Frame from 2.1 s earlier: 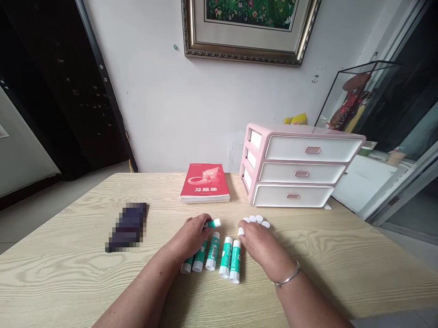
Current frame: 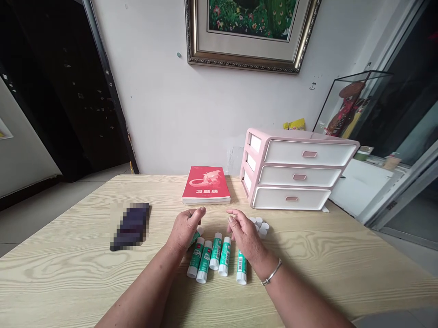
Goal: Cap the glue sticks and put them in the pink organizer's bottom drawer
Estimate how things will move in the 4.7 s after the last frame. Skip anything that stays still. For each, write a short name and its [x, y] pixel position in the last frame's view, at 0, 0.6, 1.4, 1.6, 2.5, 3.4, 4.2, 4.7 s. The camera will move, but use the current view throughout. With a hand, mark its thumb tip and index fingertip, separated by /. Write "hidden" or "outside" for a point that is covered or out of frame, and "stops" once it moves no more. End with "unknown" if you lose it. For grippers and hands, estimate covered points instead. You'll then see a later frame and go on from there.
green and white glue stick: [204, 218] [190, 211] [201, 207] stops
green and white glue stick: [194, 239] [194, 239] [194, 239] [194, 239] [201, 223] [215, 226] [198, 223] [200, 217]
white glue cap: hidden hidden hidden [248, 218] [230, 217] [221, 222] [211, 216] [206, 214]
left hand: [203, 206]/[198, 223] [197, 205]/[196, 217] [191, 214]/[193, 211] [197, 225]/[192, 228] [204, 228]/[203, 226] [215, 231]/[220, 229] [202, 210]/[198, 226] [197, 224]/[200, 214]
right hand: [231, 216]/[226, 211] [242, 210]/[235, 209] [248, 209]/[245, 211] [246, 220]/[244, 215] [230, 217]/[227, 209] [221, 225]/[217, 213] [233, 217]/[229, 211] [241, 211]/[236, 209]

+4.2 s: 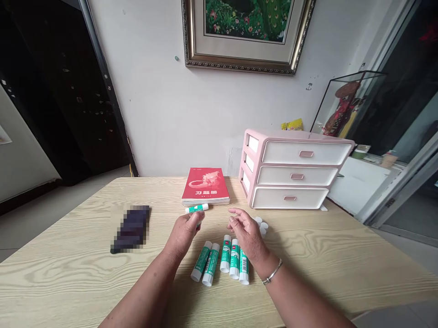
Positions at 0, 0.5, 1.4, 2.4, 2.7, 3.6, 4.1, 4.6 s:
green and white glue stick: [197, 224] [199, 218] [201, 211] stops
green and white glue stick: [201, 261] [201, 261] [201, 261] [205, 244] [210, 224] [216, 227] [210, 222] [205, 218]
white glue cap: hidden hidden [251, 219] [235, 218] [227, 218] [220, 224] [215, 219] [210, 215]
left hand: [202, 211]/[198, 227] [197, 225]/[200, 215] [200, 222]/[198, 228] [203, 247]/[199, 247] [214, 225]/[212, 228] [216, 230]/[217, 236] [210, 214]/[202, 233] [211, 218]/[207, 228]
right hand: [232, 217]/[228, 211] [240, 211]/[235, 209] [251, 221]/[248, 215] [234, 220]/[232, 212] [227, 217]/[225, 211] [219, 228]/[216, 217] [231, 217]/[227, 214] [230, 217]/[225, 218]

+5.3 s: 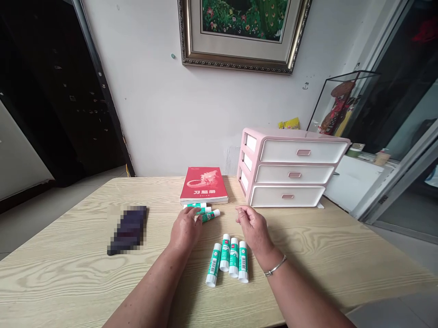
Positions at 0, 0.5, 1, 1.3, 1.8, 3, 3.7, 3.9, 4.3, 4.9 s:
green and white glue stick: [214, 264] [215, 265] [214, 247] [215, 233] [220, 227] [206, 222] [209, 223] stops
green and white glue stick: [225, 252] [225, 252] [225, 252] [225, 252] [225, 252] [225, 252] [225, 252] [225, 252] [239, 250] [214, 226]
white glue cap: hidden [252, 218] [251, 224] [236, 213] [230, 218] hidden [217, 221] [220, 223] [221, 218] [221, 218]
white glue cap: hidden hidden hidden hidden hidden hidden [255, 219] [253, 219] [245, 216] [237, 216]
left hand: [200, 216]/[202, 212] [219, 259]/[209, 258] [212, 250]/[208, 251] [219, 230]/[217, 233] [215, 233]/[219, 233] [209, 217]/[202, 233] [205, 226]/[209, 218] [208, 225]/[212, 219] [248, 265]/[245, 251] [215, 229]/[215, 224]
right hand: [241, 210]/[237, 208] [251, 223]/[249, 217] [252, 226]/[246, 222] [234, 214]/[232, 209] [228, 221]/[225, 214] [259, 200]/[256, 200] [256, 220]/[251, 215] [255, 222]/[249, 216] [245, 216]/[241, 210] [236, 214]/[235, 210]

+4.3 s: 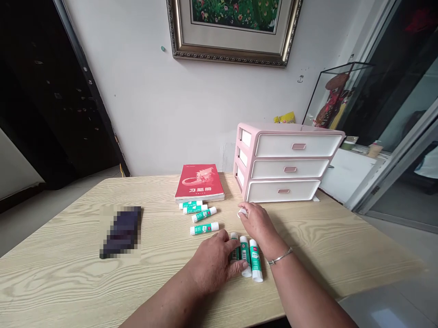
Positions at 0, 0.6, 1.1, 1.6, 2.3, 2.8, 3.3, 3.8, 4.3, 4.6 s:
green and white glue stick: [234, 249] [210, 225] [220, 223] [216, 225] [210, 227] [206, 229] [204, 227] [197, 232] stops
green and white glue stick: [245, 256] [245, 256] [245, 256] [245, 256] [245, 256] [245, 256] [245, 256] [245, 254] [232, 246] [229, 234]
white glue cap: [242, 212] [233, 214] [227, 214] [221, 220] [214, 223] [210, 225] stops
white glue cap: hidden hidden hidden hidden [257, 228] [257, 228] [256, 228] [243, 226] [234, 219] [234, 213]
left hand: [244, 262]/[241, 248] [211, 227]/[211, 222] [220, 227]/[219, 227] [218, 227]/[219, 229] [210, 219]/[203, 236] [215, 224]/[205, 237] [205, 228]/[202, 223] [252, 270]/[245, 253] [231, 254]/[228, 251] [225, 238]/[226, 237]
right hand: [241, 213]/[238, 206] [232, 211]/[231, 207] [228, 212]/[227, 208] [221, 221]/[220, 215] [251, 198]/[247, 201] [260, 199]/[259, 205] [253, 219]/[257, 220] [239, 229]/[240, 228] [234, 217]/[234, 216] [234, 208]/[234, 210]

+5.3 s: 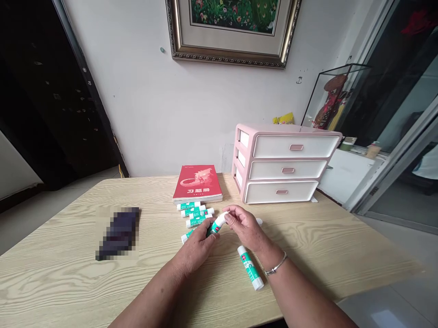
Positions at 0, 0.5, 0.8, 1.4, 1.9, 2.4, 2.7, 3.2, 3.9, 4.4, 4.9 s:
green and white glue stick: [216, 226] [213, 228] [207, 225] [208, 231] [209, 235] [206, 232] [206, 236] stops
green and white glue stick: [250, 268] [250, 268] [250, 268] [250, 268] [250, 268] [250, 268] [253, 269] [230, 258] [220, 224] [222, 224] [216, 232]
white glue cap: [224, 217] [218, 223] [211, 224] [213, 229] [214, 232] [212, 230] [217, 232] stops
white glue cap: [259, 221] [259, 221] [259, 221] [259, 221] [259, 221] [254, 220] [252, 219] [243, 217] [232, 212] [229, 214] [220, 223]
left hand: [217, 233]/[219, 224] [216, 232]/[219, 232] [212, 217]/[208, 238] [211, 222]/[204, 240] [214, 235]/[206, 238] [205, 235]/[204, 228] [244, 261]/[244, 242] [236, 266]/[236, 257] [218, 231]/[222, 224] [222, 228]/[222, 233] [218, 223]/[220, 235]
right hand: [226, 214]/[222, 212] [217, 226]/[212, 215] [226, 217]/[224, 207] [253, 197]/[248, 198] [258, 199]/[256, 200] [254, 220]/[254, 216] [251, 222]/[247, 217] [239, 218]/[237, 214] [232, 211]/[228, 203] [230, 215]/[224, 206] [222, 222]/[217, 210]

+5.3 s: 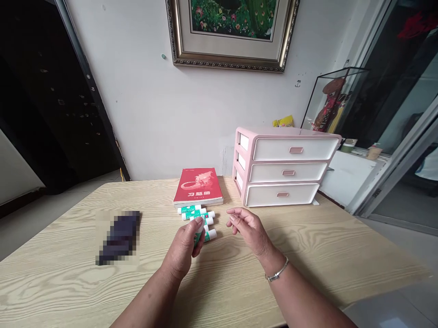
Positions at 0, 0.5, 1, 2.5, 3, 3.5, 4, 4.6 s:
green and white glue stick: [198, 234] [185, 228] [179, 223] hidden hidden hidden hidden hidden
white glue cap: [207, 223] [195, 220] [185, 217] hidden hidden hidden hidden hidden
white drawer with pink handle: [283, 194] [283, 194] [283, 194] [283, 194] [283, 194] [281, 195] [282, 197] [297, 215]
left hand: [200, 216]/[199, 240] [187, 213]/[188, 231] [183, 223]/[180, 223] [189, 234]/[196, 221] [197, 231]/[197, 223] stops
right hand: [232, 215]/[228, 213] [232, 212]/[229, 216] [227, 216]/[225, 222] [211, 261]/[209, 225] [215, 252]/[213, 233] [280, 192]/[276, 197] [279, 191]/[274, 196] [293, 213]/[292, 218]

